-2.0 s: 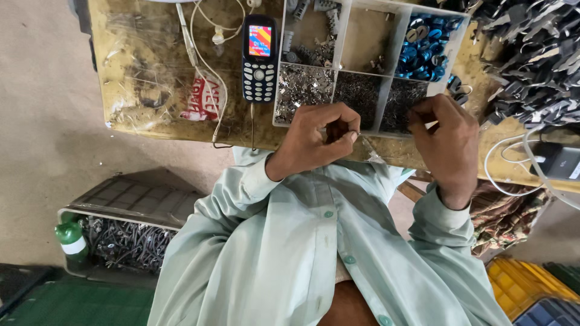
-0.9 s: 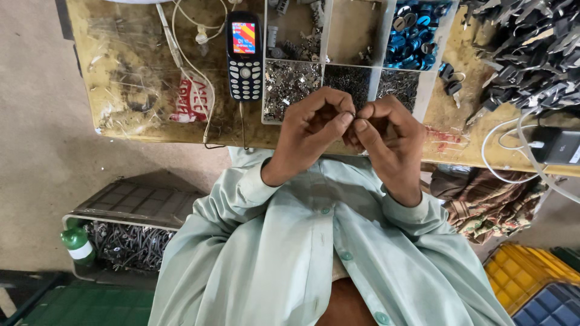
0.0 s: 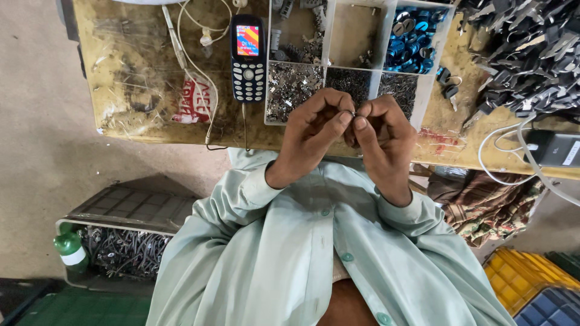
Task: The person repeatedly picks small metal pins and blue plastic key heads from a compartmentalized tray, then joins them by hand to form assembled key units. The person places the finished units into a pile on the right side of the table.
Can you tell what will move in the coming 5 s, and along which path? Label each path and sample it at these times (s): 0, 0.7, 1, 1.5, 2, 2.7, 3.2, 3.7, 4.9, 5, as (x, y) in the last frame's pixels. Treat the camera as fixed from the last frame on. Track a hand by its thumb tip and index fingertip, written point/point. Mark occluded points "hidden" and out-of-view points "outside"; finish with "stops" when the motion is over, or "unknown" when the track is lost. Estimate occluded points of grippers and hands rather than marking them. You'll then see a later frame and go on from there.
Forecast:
black-headed keys on a ring: (448, 84) (448, 84) (448, 84) (448, 84) (448, 84) (448, 84) (448, 84) (448, 84) (391, 105) (390, 98)
grey lock cylinder: hidden hidden (322, 19) (359, 108) (361, 103) hidden hidden hidden (358, 117) (355, 116)
shiny blue cap: hidden hidden hidden hidden hidden hidden (394, 95) hidden (365, 118) (362, 117)
tiny metal shutter piece: (353, 114) (337, 119) (337, 120) (350, 111) hidden hidden hidden hidden hidden hidden
left hand: (346, 116)/(349, 113) (333, 119)/(334, 119) (333, 119)/(333, 119) (347, 112)/(346, 115) (354, 111)/(350, 103) (354, 115)/(358, 113) (349, 131)/(365, 112) (356, 144)/(374, 126) (360, 126)/(364, 103) (357, 123)/(362, 100)
right hand: (362, 119)/(362, 117) (357, 70)/(355, 69) (310, 12)/outside (371, 108)/(359, 93) (367, 114)/(365, 96) (411, 28)/(418, 18) (402, 102)/(403, 80) (372, 136)/(377, 112) (376, 129)/(410, 115) (371, 134)/(402, 119)

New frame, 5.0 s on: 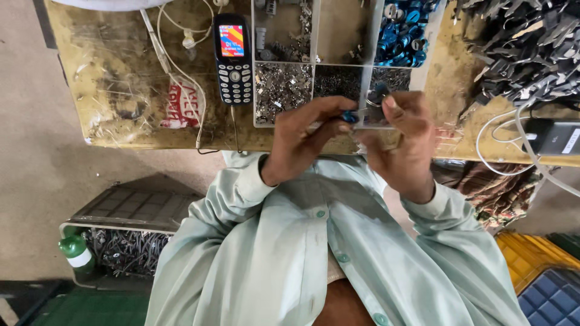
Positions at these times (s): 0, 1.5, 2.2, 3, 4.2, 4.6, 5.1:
tiny metal shutter piece: hidden hidden (350, 106) (353, 123) (353, 119) (349, 105) (352, 108)
left hand: (346, 123)/(348, 100) (305, 113)/(315, 100) (340, 112)/(344, 91) (349, 128)/(352, 124) (346, 121)/(347, 114) (339, 107)/(347, 102) (341, 110)/(349, 105)
right hand: (361, 132)/(392, 116) (343, 104)/(345, 97) (359, 105)/(359, 107) (363, 119)/(372, 98) (408, 95)/(405, 90) (356, 114)/(365, 108) (358, 116)/(363, 112)

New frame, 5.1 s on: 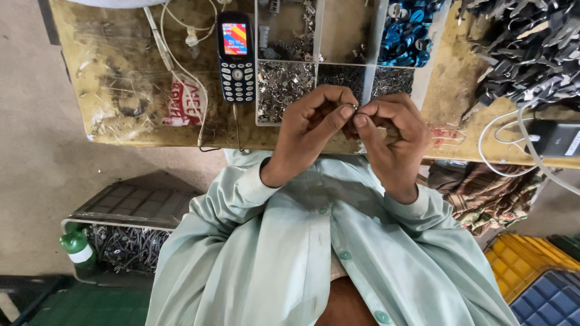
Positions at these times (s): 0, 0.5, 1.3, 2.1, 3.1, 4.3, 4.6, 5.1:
tiny metal shutter piece: (355, 109) (352, 111) (350, 116) (346, 112) (330, 119) hidden hidden hidden
left hand: (344, 110)/(352, 106) (341, 114)/(348, 106) (339, 119)/(342, 112) (338, 115)/(341, 108) (323, 122)/(328, 117) (339, 115)/(344, 103) (345, 120)/(355, 111) (345, 117)/(348, 112)
right hand: (361, 116)/(366, 112) (358, 114)/(365, 111) (357, 115)/(361, 114) (353, 111)/(360, 108) (344, 56)/(341, 43) (395, 54)/(397, 54) (415, 25)/(431, 14) (398, 7)/outside

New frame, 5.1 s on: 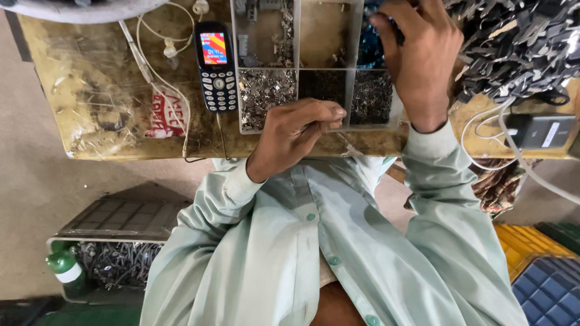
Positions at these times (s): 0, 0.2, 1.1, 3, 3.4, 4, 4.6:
shiny blue cap: hidden (383, 30) hidden (344, 119) (344, 121) (351, 127) (348, 125)
left hand: (331, 121)/(334, 116) (330, 120)/(334, 116) (331, 144)/(354, 125) (330, 121)/(350, 106) (333, 125)/(350, 110) (340, 130)/(357, 118) (336, 128)/(355, 115)
right hand: (374, 11)/(386, 2) (384, 18)/(392, 20) (350, 133)/(355, 109) (542, 39)/(571, 19) (539, 31)/(573, 5) (463, 32)/outside (449, 60)/(450, 55)

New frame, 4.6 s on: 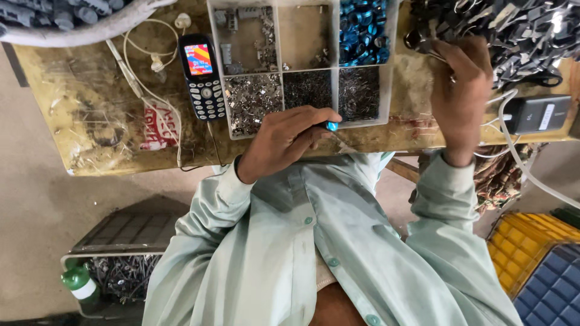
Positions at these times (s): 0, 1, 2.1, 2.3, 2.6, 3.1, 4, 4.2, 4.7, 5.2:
black-headed keys on a ring: (419, 43) (406, 80) (445, 80) (433, 84) (417, 88) stops
grey lock cylinder: (324, 125) (324, 127) hidden hidden (403, 77) stops
shiny blue cap: (332, 126) (331, 127) hidden hidden (395, 75) stops
tiny metal shutter piece: hidden hidden hidden hidden hidden (308, 122) (319, 124) (316, 134) (312, 127) (323, 127)
left hand: (320, 130)/(336, 116) (318, 130)/(335, 117) (303, 125)/(296, 103) (261, 117)/(254, 117) (254, 125)/(252, 116) (301, 126)/(302, 115) (310, 132)/(309, 121) (312, 134)/(313, 126) (309, 128)/(311, 123) (315, 127)/(321, 125)
right hand: (429, 52)/(429, 47) (402, 91)/(405, 85) (418, 99)/(434, 71) (389, 95)/(387, 82) (307, 110)/(305, 100) (320, 112)/(322, 111) (327, 122)/(337, 109) (319, 128)/(319, 106) (357, 108)/(361, 102) (327, 136)/(333, 128)

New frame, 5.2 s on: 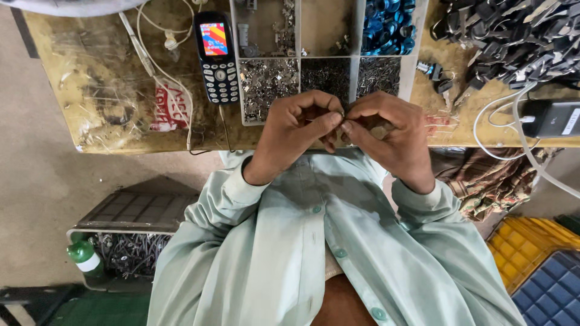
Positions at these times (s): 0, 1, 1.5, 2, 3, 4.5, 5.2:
grey lock cylinder: hidden hidden hidden (282, 1) (340, 115) hidden hidden
tiny metal shutter piece: (343, 118) (327, 129) (321, 125) (322, 127) (329, 120) hidden hidden
left hand: (336, 117)/(342, 115) (321, 130)/(325, 125) (316, 126)/(319, 127) (316, 129)/(317, 125) (326, 122)/(321, 122) (333, 113)/(337, 108) (338, 120)/(340, 113)
right hand: (347, 127)/(354, 119) (335, 127)/(331, 118) (293, 31)/(288, 20) (289, 10)/outside (353, 107)/(341, 98) (394, 23)/(396, 21) (431, 36)/(428, 28)

